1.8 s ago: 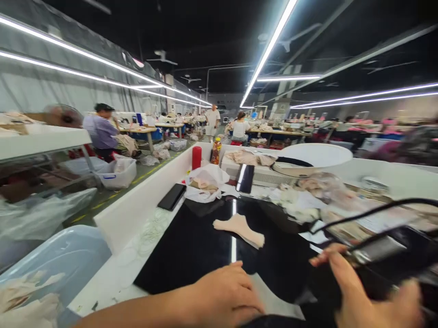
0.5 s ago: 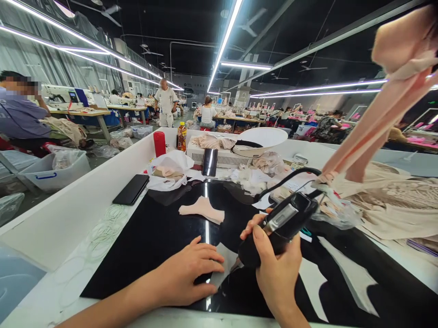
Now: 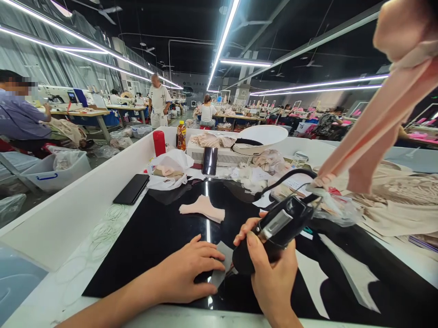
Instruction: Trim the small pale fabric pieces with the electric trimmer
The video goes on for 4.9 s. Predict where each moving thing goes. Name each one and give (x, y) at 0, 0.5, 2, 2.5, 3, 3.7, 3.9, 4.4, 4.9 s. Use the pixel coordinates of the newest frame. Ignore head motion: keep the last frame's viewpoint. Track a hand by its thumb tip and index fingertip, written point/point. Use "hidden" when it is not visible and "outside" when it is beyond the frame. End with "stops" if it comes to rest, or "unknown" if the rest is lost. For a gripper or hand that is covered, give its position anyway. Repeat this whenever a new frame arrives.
black electric trimmer: (276, 231) (273, 235) hidden hidden hidden (292, 228) (290, 228) (300, 226) (304, 226)

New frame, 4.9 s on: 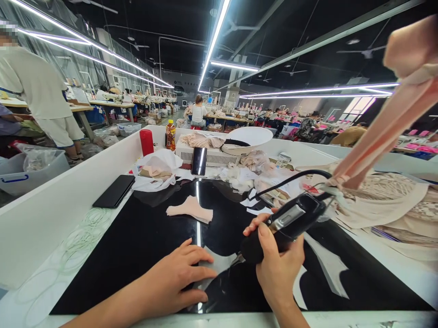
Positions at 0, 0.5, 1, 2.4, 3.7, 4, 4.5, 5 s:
black electric trimmer: (285, 224) (293, 223) (288, 221) (316, 207) stops
sheer pale fabric piece: (218, 262) (218, 262) (210, 267) (191, 208) stops
sheer white fabric piece: (300, 278) (300, 278) (300, 278) (300, 278) (300, 278) (300, 278) (300, 266) (298, 266)
left hand: (205, 302)/(222, 280) (203, 301)/(221, 279) (199, 260)/(207, 248) (187, 202)/(188, 203) (268, 284)/(271, 293) (286, 290)/(286, 294) (284, 281)/(285, 287) (283, 282)/(287, 290)
right hand: (259, 219)/(271, 215) (264, 217)/(278, 214) (259, 215)/(268, 213) (198, 202)/(195, 207) (302, 282)/(291, 284) (302, 282)/(291, 287) (300, 283)/(290, 285) (298, 288)/(290, 287)

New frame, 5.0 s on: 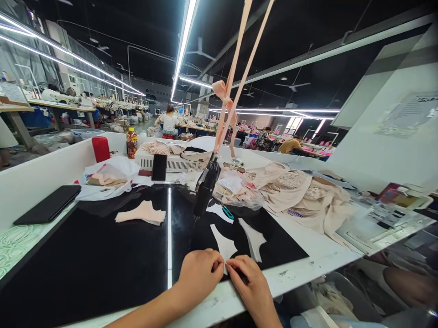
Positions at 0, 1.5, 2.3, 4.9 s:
sheer white fabric piece: (224, 245) (227, 234) (258, 254) (196, 293)
left hand: (219, 263)/(223, 270) (222, 268)/(225, 274) (222, 252)/(225, 255) (202, 268)/(196, 269)
right hand: (229, 265)/(225, 267) (231, 211)/(231, 216) (276, 225)/(265, 232) (216, 281)/(206, 268)

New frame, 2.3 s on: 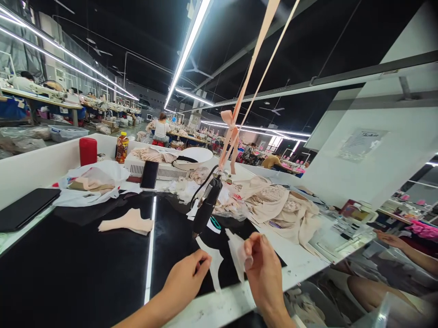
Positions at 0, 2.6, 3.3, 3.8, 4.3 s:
sheer white fabric piece: (245, 261) (186, 297) (160, 277) (169, 275) (171, 274)
left hand: (210, 262)/(212, 265) (193, 277)/(186, 278) (159, 260)/(162, 258) (159, 275)/(165, 274) (160, 276)/(165, 275)
right hand: (260, 234)/(250, 241) (205, 290)/(195, 278) (179, 275)/(173, 282) (221, 264)/(217, 264) (236, 258)/(236, 262)

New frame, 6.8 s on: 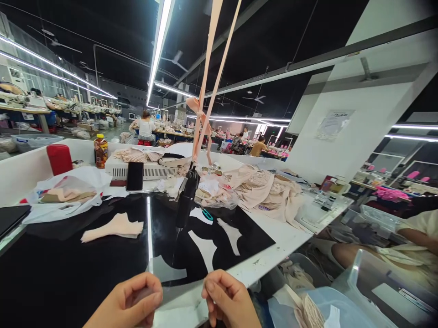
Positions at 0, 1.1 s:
sheer pale fabric piece: (179, 310) (175, 295)
left hand: (166, 287)/(157, 299) (156, 273)/(150, 297)
right hand: (208, 279)/(204, 293) (206, 284)/(207, 309)

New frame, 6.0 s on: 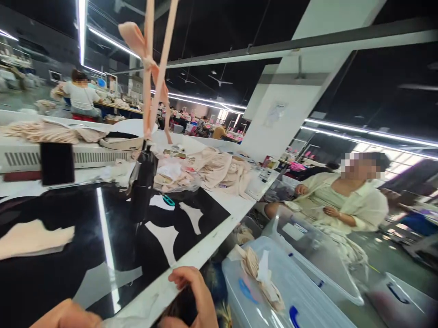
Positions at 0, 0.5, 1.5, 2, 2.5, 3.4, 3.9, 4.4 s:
sheer white fabric piece: (104, 282) (104, 282) (104, 282) (104, 282) (104, 282) (95, 289) stops
sheer pale fabric piece: (140, 312) (136, 317) (136, 315) (143, 307) outside (97, 288) stops
right hand: (160, 319)/(168, 281) outside/(139, 288) (135, 304)/(137, 301) unknown

